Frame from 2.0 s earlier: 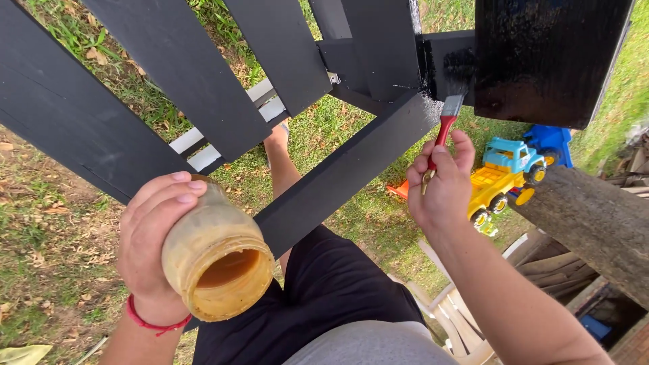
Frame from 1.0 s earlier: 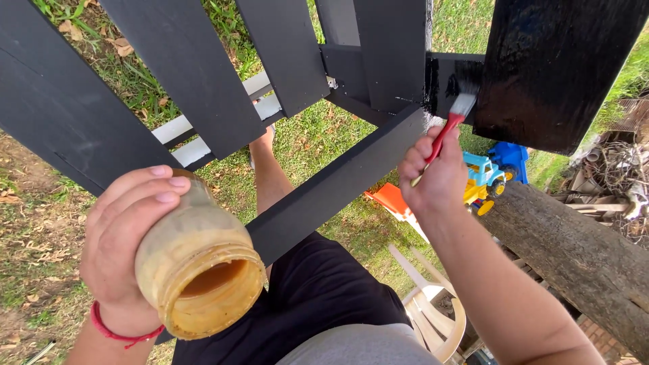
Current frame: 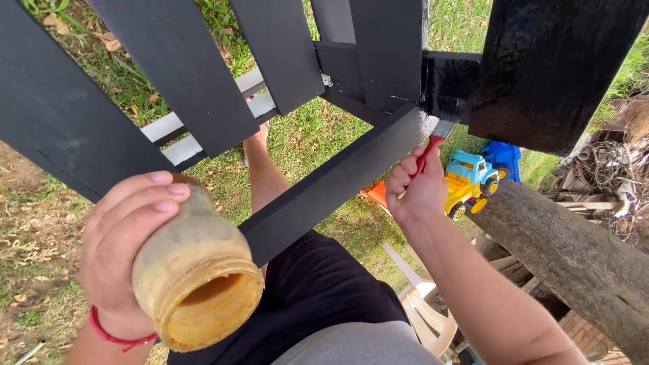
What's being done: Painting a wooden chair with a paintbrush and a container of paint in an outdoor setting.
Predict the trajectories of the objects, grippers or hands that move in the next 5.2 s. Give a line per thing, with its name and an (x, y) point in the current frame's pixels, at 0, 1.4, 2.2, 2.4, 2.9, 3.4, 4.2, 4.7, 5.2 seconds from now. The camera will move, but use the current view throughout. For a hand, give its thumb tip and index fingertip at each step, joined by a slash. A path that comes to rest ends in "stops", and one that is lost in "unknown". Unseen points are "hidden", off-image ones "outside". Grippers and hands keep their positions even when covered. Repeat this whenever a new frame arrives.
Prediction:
red-handled paintbrush: (435, 142) (419, 86) (419, 119) (463, 99) (444, 122) (438, 153) (422, 171) (439, 85) (443, 160)
open jar of amber varnish: (197, 266) (169, 261) (188, 262) (191, 263) (182, 264) (184, 265) (177, 266) (167, 270) (170, 278)
left hand: (181, 249)/(170, 206) (158, 239)/(144, 204) (177, 247)/(163, 204) (185, 255)/(166, 203) (175, 251)/(157, 205) (166, 238)/(157, 209) (164, 240)/(152, 209) (150, 243)/(141, 213) (154, 251)/(144, 218)
right hand: (434, 148)/(417, 158) (418, 94)/(401, 98) (424, 127)/(412, 140) (464, 108)/(451, 117) (437, 134)/(426, 149) (430, 161)/(418, 169) (424, 174)/(411, 176) (437, 95)/(420, 100) (435, 164)/(425, 174)

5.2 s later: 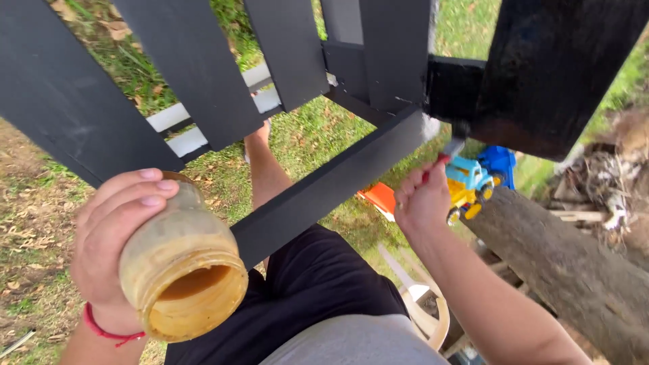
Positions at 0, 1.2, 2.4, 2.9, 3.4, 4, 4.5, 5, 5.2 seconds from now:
red-handled paintbrush: (443, 159) (428, 140) (444, 172) (449, 136) (451, 119) (433, 114) (434, 166) (428, 151) (445, 157)
open jar of amber varnish: (182, 260) (171, 260) (179, 256) (180, 257) (165, 261) (167, 266) (161, 271) (196, 284) (211, 310)
left hand: (168, 233)/(158, 201) (191, 229)/(151, 201) (224, 227)/(157, 197) (212, 227)/(156, 198) (208, 227)/(141, 200) (172, 234)/(143, 206) (208, 238)/(138, 210) (240, 252)/(175, 227) (257, 266)/(194, 251)
right hand: (434, 163)/(425, 172) (424, 156)/(412, 172) (438, 175)/(427, 186) (446, 139)/(431, 152) (445, 128)/(433, 142) (435, 121)/(421, 133) (432, 178)/(421, 193) (438, 167)/(438, 185) (452, 175)/(450, 194)

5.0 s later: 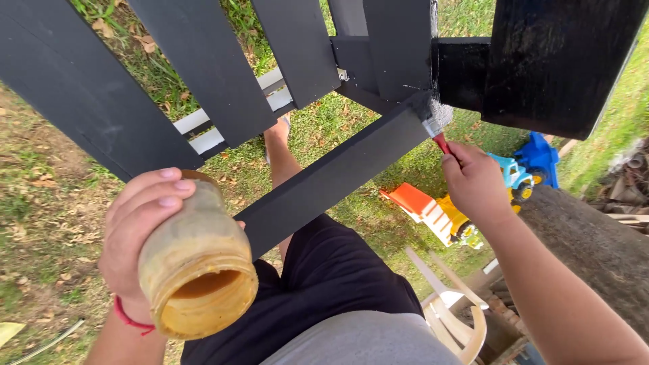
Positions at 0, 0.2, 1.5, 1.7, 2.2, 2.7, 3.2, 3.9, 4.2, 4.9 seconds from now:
red-handled paintbrush: (439, 138) (457, 142) (497, 97) (435, 71) (409, 81) (416, 76) (586, 115) outside hidden outside
open jar of amber varnish: (197, 255) (206, 277) outside outside outside outside outside hidden hidden outside
left hand: (241, 230)/(176, 201) (253, 241)/(189, 220) outside outside outside outside outside unknown
right hand: (451, 154)/(451, 173) (465, 161)/(464, 181) (492, 121)/(489, 95) (440, 94)/(437, 100) (419, 92)/(436, 96) (426, 91)/(453, 97) (620, 109)/(580, 120) unknown

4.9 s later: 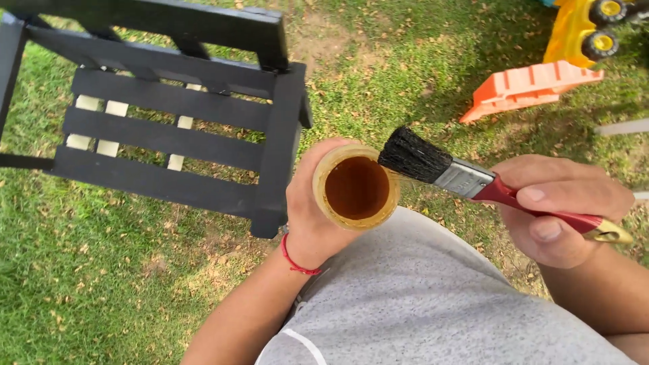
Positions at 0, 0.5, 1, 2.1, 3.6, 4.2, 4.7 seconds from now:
red-handled paintbrush: (494, 190) outside outside (415, 130) (498, 135) (339, 137) (245, 86)
open jar of amber varnish: (354, 188) (525, 203) (550, 201) (526, 157) (550, 161) (382, 171) (198, 115)
left hand: (382, 209)/(344, 146) (548, 227)/(523, 157) (575, 221)/(557, 153) (577, 218)/(521, 135) (365, 270)/(342, 249) (424, 169)/(371, 140) (232, 99)/(193, 93)
right hand: (537, 221)/(523, 193) outside outside (502, 127)/(485, 134) (536, 130)/(528, 139) (362, 136)/(349, 135) (250, 105)/(244, 97)

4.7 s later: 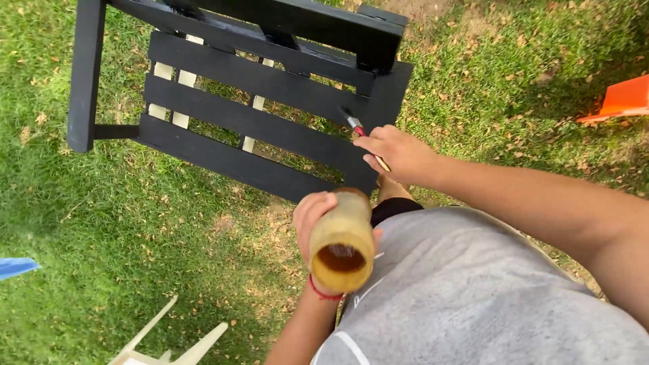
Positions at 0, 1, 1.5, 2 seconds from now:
red-handled paintbrush: (361, 133) (303, 64) (342, 67) (384, 80)
open jar of amber varnish: (343, 240) (247, 205) hidden hidden
left hand: (384, 229)/(335, 203) (287, 205)/(240, 179) unknown
right hand: (365, 158)/(358, 143) (297, 68)/(300, 62) (336, 68)/(339, 65) (383, 78)/(382, 80)

